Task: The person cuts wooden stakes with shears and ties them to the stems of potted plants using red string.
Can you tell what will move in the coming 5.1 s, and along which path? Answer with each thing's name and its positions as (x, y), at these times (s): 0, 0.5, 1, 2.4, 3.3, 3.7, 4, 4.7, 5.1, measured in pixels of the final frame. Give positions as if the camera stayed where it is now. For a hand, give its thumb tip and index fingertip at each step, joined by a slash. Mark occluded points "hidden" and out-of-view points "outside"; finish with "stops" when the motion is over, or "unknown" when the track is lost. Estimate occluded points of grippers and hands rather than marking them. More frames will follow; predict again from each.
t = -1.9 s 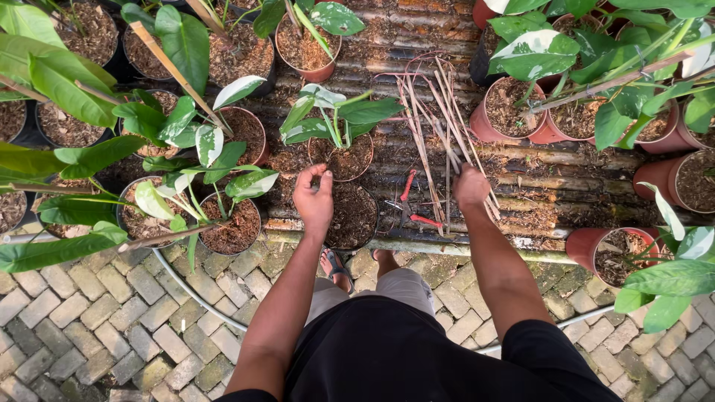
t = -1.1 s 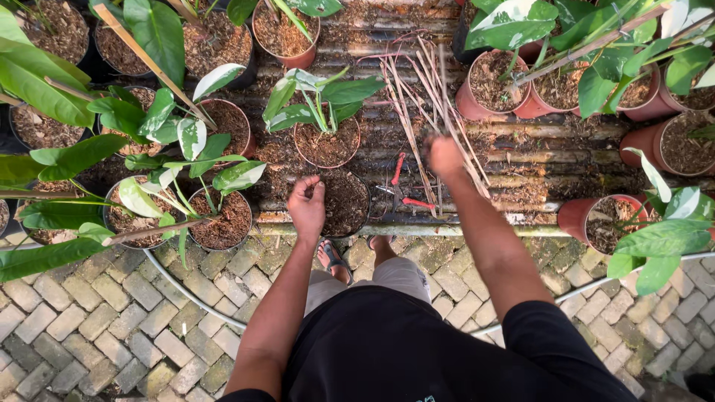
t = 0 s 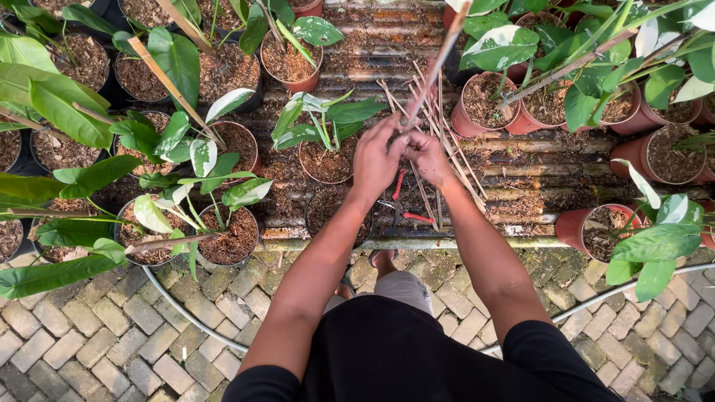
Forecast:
wooden stake: (426, 87) (406, 96) (402, 146) (360, 105) (336, 125) (339, 119) (338, 123) (345, 133) (345, 133)
left hand: (403, 138)/(400, 120) (400, 126)/(402, 121) (402, 156)/(403, 160) (320, 158)/(315, 147) (327, 137)/(327, 130) (326, 136)/(326, 130) (316, 150)/(311, 137) (311, 197)/(311, 186) (370, 212)/(371, 204)
right hand: (399, 148)/(394, 138) (457, 113)/(449, 111) (423, 108)/(418, 111) (359, 99)/(363, 90) (331, 130)/(334, 123) (339, 126)/(336, 121) (337, 131)/(338, 118) (400, 191)/(394, 185) (408, 227)/(405, 223)

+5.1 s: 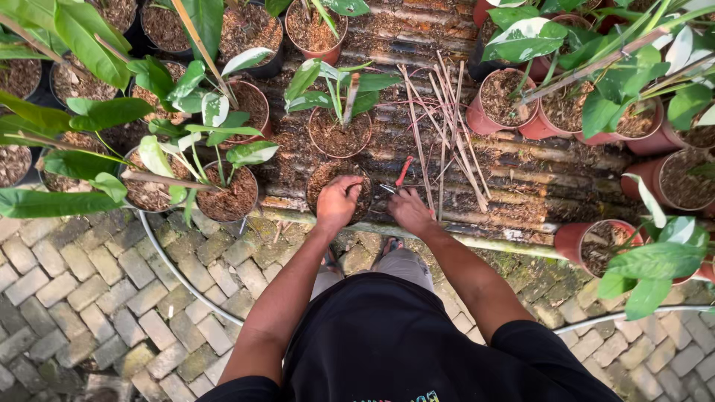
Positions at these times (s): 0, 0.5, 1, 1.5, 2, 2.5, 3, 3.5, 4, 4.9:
red string: hidden hidden hidden (375, 146) (343, 150) (334, 120) (336, 121) (337, 120) (334, 127) (335, 136)
left hand: (358, 186)/(360, 178) (370, 186)/(370, 174) (372, 194)/(375, 171) (346, 159)/(349, 158) (330, 143)/(333, 139) (325, 115)/(328, 106) (327, 119)/(327, 113) (326, 119)/(324, 108) (320, 125)/(319, 123) (330, 135)/(329, 133)
right hand: (396, 212)/(394, 208) (397, 209)/(392, 207) (387, 188)/(382, 187) (417, 130)/(412, 120) (359, 143)/(357, 141) (343, 117)/(340, 106) (344, 121)/(340, 114) (349, 118)/(343, 110) (348, 121)/(350, 119) (340, 135)/(344, 133)

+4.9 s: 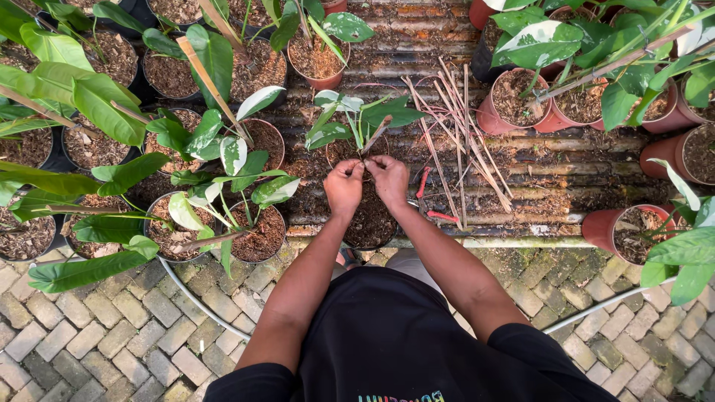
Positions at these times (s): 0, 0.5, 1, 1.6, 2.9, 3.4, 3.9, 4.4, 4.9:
left hand: (361, 164)/(358, 161) (362, 165)/(360, 161) (357, 156)/(358, 150) (357, 155)/(356, 147) (362, 158)/(364, 158) stops

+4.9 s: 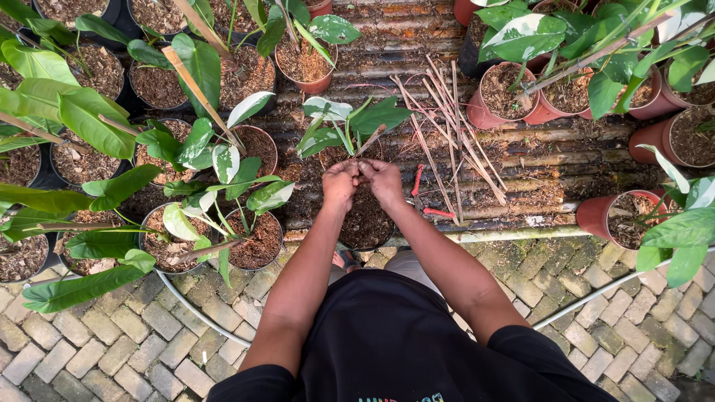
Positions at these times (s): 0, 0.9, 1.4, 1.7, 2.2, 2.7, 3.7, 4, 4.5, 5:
red-handled shears: (421, 200) (421, 200) (421, 200) (421, 200) (421, 200) (421, 200) (418, 195) (423, 191) (358, 203) (376, 196)
left hand: (354, 166)/(356, 163) (340, 161)/(338, 159) (350, 163)/(350, 161) (354, 163)/(352, 162) (347, 162)/(348, 159) (351, 156)/(350, 155) (343, 163)/(342, 163) (346, 166)/(349, 168) (347, 163)/(350, 166) (344, 167)/(344, 168)
right hand: (362, 164)/(356, 161) (369, 156)/(372, 156) (364, 161)/(358, 159) (362, 166)/(358, 153) (361, 171)/(357, 161) (359, 160)/(362, 156) (433, 204)/(430, 198) (429, 194)/(433, 191) (346, 211)/(342, 186) (369, 202)/(380, 202)

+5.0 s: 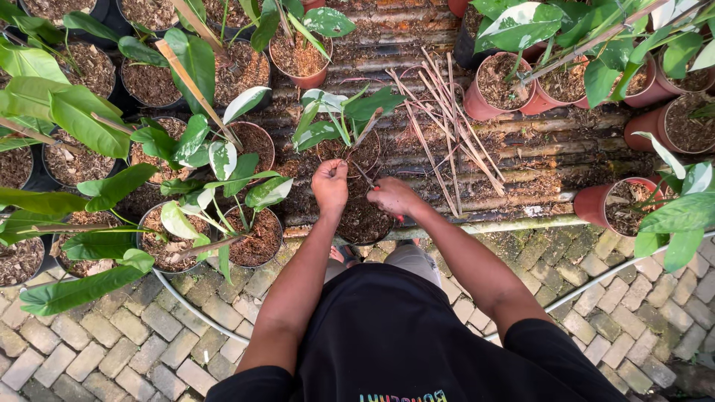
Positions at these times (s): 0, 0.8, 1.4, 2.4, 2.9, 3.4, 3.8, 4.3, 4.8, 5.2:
red-handled shears: (377, 191) (370, 183) (373, 184) (356, 209) (362, 209) (369, 211) stops
red string: (344, 162) (344, 161) (343, 160) (331, 167) (351, 170) (363, 162) (365, 135) (371, 135) (365, 138) (365, 142)
left hand: (343, 162)/(343, 163) (342, 164)/(341, 161) (340, 163)/(338, 162) (328, 162)/(327, 159) (352, 171)/(350, 166) (353, 162)/(350, 154) (355, 135)/(351, 127) (358, 139)/(361, 128) (355, 142)/(357, 128) (356, 145)/(354, 139)
right hand: (369, 196)/(380, 196) (358, 184)/(372, 191) (361, 190)/(376, 196) (354, 226)/(360, 194) (358, 230)/(367, 199) (378, 164)/(374, 160) (379, 139)/(377, 127) (379, 136)/(377, 129) (374, 137)/(371, 135) (369, 145)/(364, 138)

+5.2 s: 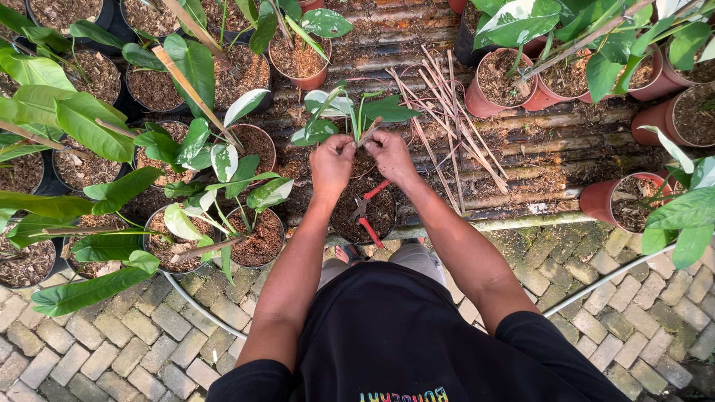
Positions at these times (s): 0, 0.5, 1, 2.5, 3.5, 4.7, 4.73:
left hand: (351, 146)/(350, 140) (353, 149)/(337, 121) (346, 149)/(344, 146) (356, 160)/(356, 157) (352, 156)/(348, 141) (348, 152)/(342, 149) (349, 153)/(343, 151)
right hand: (366, 146)/(360, 139) (366, 146)/(359, 136) (363, 146)/(362, 137) (367, 162)/(355, 152) (365, 154)/(365, 149) (366, 159)/(363, 155) (366, 158)/(362, 155)

